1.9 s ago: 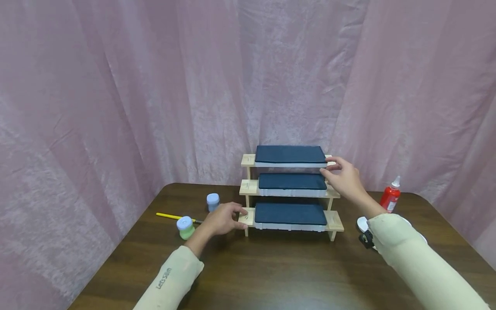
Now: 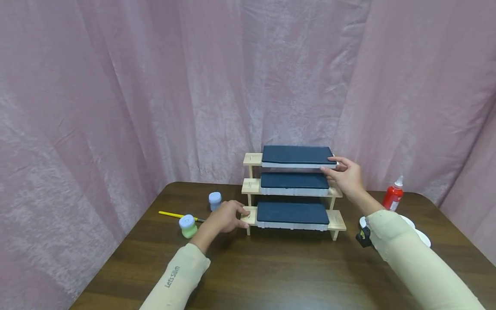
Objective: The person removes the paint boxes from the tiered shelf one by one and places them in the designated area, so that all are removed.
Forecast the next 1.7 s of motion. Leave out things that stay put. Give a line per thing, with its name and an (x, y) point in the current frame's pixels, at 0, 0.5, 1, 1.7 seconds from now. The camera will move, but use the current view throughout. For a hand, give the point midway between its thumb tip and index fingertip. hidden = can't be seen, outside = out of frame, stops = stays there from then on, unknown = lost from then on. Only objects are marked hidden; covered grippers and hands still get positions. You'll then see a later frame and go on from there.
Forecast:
dark blue-lidded paint box: (298, 156) (300, 157) (307, 156) (318, 158)
right hand: (321, 163) (324, 164) (331, 164) (343, 166)

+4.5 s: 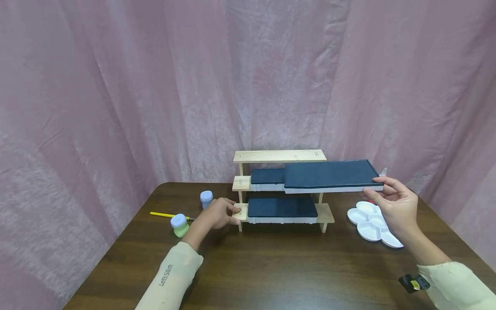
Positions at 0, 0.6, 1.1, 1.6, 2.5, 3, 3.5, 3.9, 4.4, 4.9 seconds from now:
dark blue-lidded paint box: (332, 176) (333, 183) (337, 188) (338, 191) (341, 202) (345, 205) (351, 209) (355, 213) (360, 217) (365, 220)
right hand: (364, 185) (367, 191) (371, 196) (373, 199) (377, 208) (382, 211) (389, 216) (393, 220) (399, 224) (405, 226)

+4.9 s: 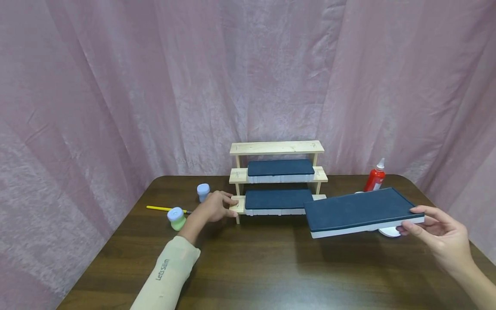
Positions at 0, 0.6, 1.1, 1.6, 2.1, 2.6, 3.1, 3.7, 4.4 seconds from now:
dark blue-lidded paint box: (362, 212) (367, 219) (364, 227) (359, 230) (356, 232) (349, 234) (346, 236) (343, 238) (336, 242)
right hand: (402, 218) (409, 225) (404, 231) (397, 234) (392, 237) (389, 238) (380, 238) (375, 239) (371, 240)

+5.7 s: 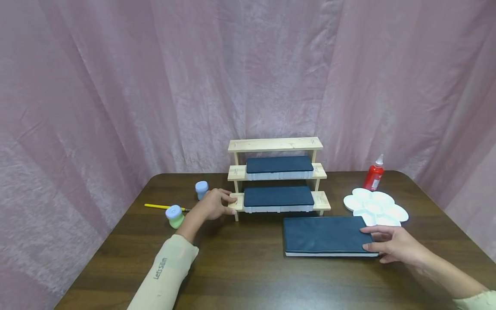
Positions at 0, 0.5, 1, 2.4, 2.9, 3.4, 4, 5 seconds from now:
right hand: (359, 237) (358, 240) (355, 240) (356, 233) (345, 221) (335, 211) (317, 200) (310, 175)

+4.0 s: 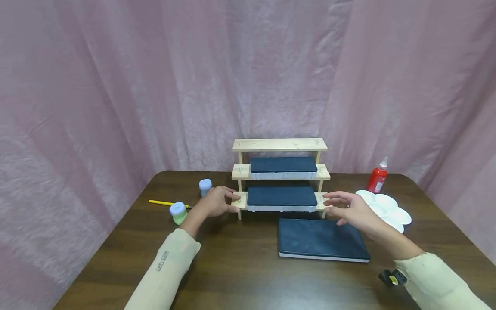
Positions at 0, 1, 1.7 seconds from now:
right hand: (320, 201) (314, 176) (311, 172)

